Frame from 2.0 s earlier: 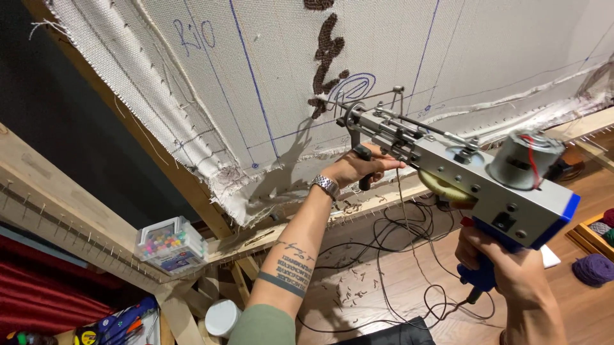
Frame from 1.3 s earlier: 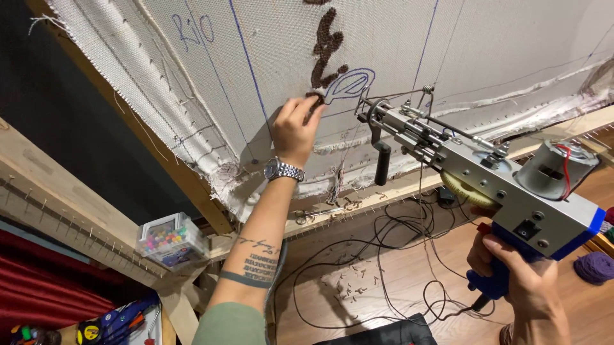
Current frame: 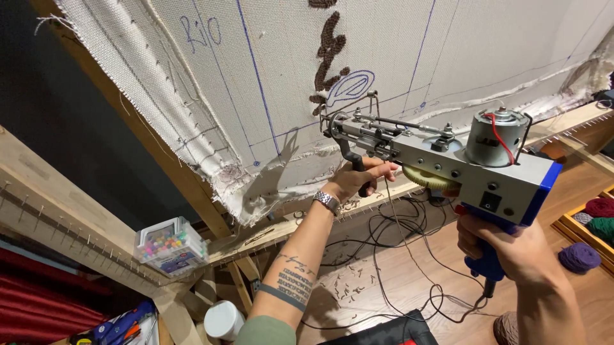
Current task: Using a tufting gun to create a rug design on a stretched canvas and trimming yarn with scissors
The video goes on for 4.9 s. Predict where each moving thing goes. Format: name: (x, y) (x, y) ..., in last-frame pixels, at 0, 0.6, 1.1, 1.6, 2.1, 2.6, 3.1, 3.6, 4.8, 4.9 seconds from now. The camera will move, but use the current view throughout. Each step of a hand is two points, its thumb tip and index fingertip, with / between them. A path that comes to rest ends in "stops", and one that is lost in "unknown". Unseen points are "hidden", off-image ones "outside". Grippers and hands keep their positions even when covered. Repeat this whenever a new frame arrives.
silver and blue tufting gun: (453, 171) (442, 164) (428, 157) (395, 159) (403, 151) (384, 161) (385, 154) (382, 156) (458, 163) (468, 166)
brown yarn strand: (389, 192) (382, 192) (374, 187) (365, 182) hidden hidden hidden hidden hidden hidden
left hand: (390, 168)/(398, 170) (380, 165)/(389, 159) (372, 159)/(381, 156) (360, 154)/(362, 154) (348, 145)/(344, 143) (343, 142)/(343, 141) (341, 137)/(340, 143) (335, 135)/(340, 140) (381, 152)/(376, 157) (391, 155)/(380, 155)
right hand: (463, 217)/(449, 204) (444, 211)/(436, 191) (427, 206)/(424, 201) (392, 218)/(396, 207) (386, 197)/(387, 204) (377, 206)/(370, 200) (380, 199)/(377, 210) (372, 198)/(372, 204) (457, 216)/(448, 203) (473, 221)/(474, 208)

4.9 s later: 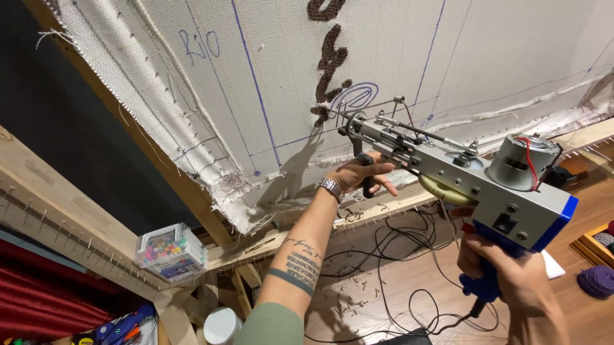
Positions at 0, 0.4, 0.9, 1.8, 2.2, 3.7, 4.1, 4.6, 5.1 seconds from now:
silver and blue tufting gun: (470, 184) (497, 194) (503, 203) (333, 223) (341, 223) (428, 172) (345, 189) (359, 243) (355, 264)
brown yarn strand: hidden hidden hidden (360, 261) (360, 261) (407, 259) outside hidden hidden
left hand: (390, 169)/(379, 168) (419, 188)/(425, 194) (396, 196)/(394, 203) (281, 224)/(274, 244) (282, 227)/(288, 236) (359, 197)/(360, 223) (283, 219)/(282, 223) (299, 260)/(301, 279) (284, 278)/(284, 290)
right hand: (474, 243)/(477, 229) (504, 246)/(489, 231) (545, 256)/(501, 241) (317, 131)/(318, 98) (314, 127)/(314, 97) (426, 260)/(400, 252) (547, 320)/(555, 327) (575, 131)/(552, 129) unknown

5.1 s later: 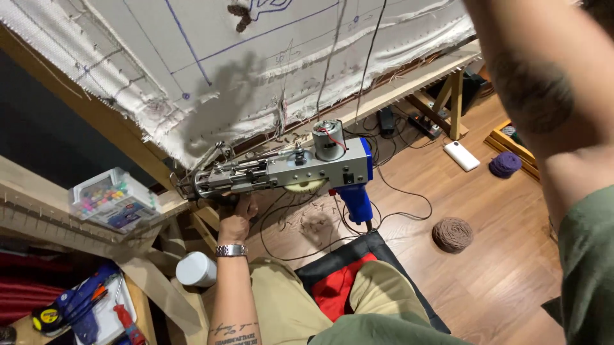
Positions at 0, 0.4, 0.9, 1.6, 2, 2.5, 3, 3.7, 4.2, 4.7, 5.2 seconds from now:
silver and blue tufting gun: (312, 171) (308, 160) (331, 123) (385, 81) (372, 80) (357, 78) (357, 85) (366, 78) (361, 61) (355, 57) (329, 53)
brown yarn strand: hidden hidden (314, 171) (331, 127) (313, 123) (295, 127) (290, 137) (296, 106) (299, 92) (295, 89) (289, 88)
left hand: (248, 196)/(250, 205) (247, 194)/(243, 208) (268, 151)/(271, 154) (319, 120)/(324, 118) (307, 104)/(313, 109) (293, 108)/(298, 111) (290, 121)/(291, 120) (300, 81)/(304, 82) (297, 73)/(302, 61) (291, 76)/(299, 59) (284, 55)/(288, 53)

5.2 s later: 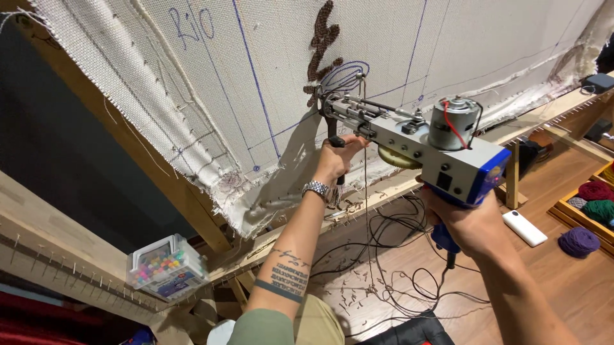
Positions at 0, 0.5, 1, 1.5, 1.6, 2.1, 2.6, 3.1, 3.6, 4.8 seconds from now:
silver and blue tufting gun: (420, 150) (415, 155) (411, 146) (418, 145) (424, 148) (482, 168) (472, 169) (461, 167) (418, 149) (434, 151)
brown yarn strand: (366, 177) (365, 174) (361, 169) (365, 165) (367, 167) (388, 184) (387, 196) (378, 190) (361, 176) (366, 173)
left hand: (358, 142)/(362, 140) (361, 140)/(356, 135) (364, 135)/(359, 131) (354, 131)/(349, 134) (364, 135)/(364, 135) (395, 154)/(399, 154) (395, 169)/(395, 170) (391, 169)/(388, 165) (373, 141)/(369, 144) (376, 141)/(362, 138)
right hand: (420, 192)/(430, 187) (408, 201)/(415, 204) (403, 188)/(408, 200) (412, 187)/(412, 186) (420, 192)/(418, 186) (481, 219)/(471, 207) (478, 221)/(469, 209) (463, 212)/(453, 200) (418, 194)/(420, 189) (433, 195)/(432, 190)

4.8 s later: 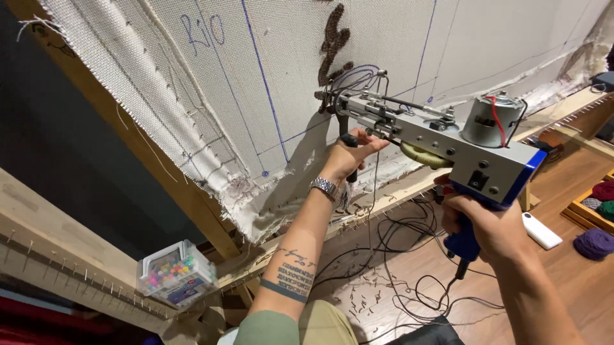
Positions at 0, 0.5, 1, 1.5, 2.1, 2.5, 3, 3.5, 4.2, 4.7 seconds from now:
silver and blue tufting gun: (446, 150) (498, 167) (512, 164) (480, 169) (470, 163) (448, 156) (430, 149) (458, 157) (472, 163) (441, 156)
brown yarn strand: (376, 174) (397, 187) (401, 184) (389, 194) (388, 192) (384, 182) (372, 174) (386, 182) (395, 188) (383, 180)
left hand: (385, 142)/(370, 139) (411, 155)/(416, 158) (421, 152)/(418, 154) (405, 171)/(402, 172) (402, 165)/(398, 167) (394, 151)/(390, 151) (378, 140)/(377, 149) (397, 151)/(394, 152) (404, 161)/(399, 154) (388, 148)/(383, 144)
right hand: (447, 196)/(446, 190) (502, 222)/(487, 210) (514, 225)/(500, 215) (488, 220)/(476, 207) (476, 211)/(466, 199) (453, 202)/(453, 195) (431, 188)/(424, 184) (460, 201)/(453, 192) (479, 209)/(464, 197) (453, 201)/(455, 192)

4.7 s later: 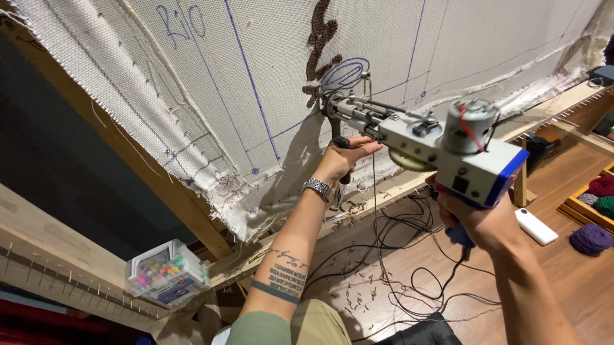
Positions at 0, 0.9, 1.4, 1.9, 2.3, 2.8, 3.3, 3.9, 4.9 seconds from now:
silver and blue tufting gun: (432, 153) (418, 142) (419, 145) (422, 146) (423, 142) (434, 141) (481, 159) (502, 165) (467, 166)
brown yarn strand: (374, 177) (366, 168) (367, 169) (367, 168) (370, 163) (388, 165) (391, 179) (420, 180) (390, 192)
left hand: (378, 145)/(374, 141) (364, 136)/(358, 134) (364, 138)/(358, 136) (364, 136)/(357, 134) (364, 128)/(364, 131) (374, 134)/(368, 139) (397, 146)/(401, 154) (327, 103)/(348, 104) (383, 163)/(384, 148)
right hand: (442, 199)/(445, 190) (420, 183)/(423, 198) (422, 192)/(424, 204) (424, 195)/(426, 203) (423, 183)/(423, 185) (434, 188)/(435, 191) (491, 213)/(480, 198) (506, 225)/(482, 205) (479, 222)/(463, 200)

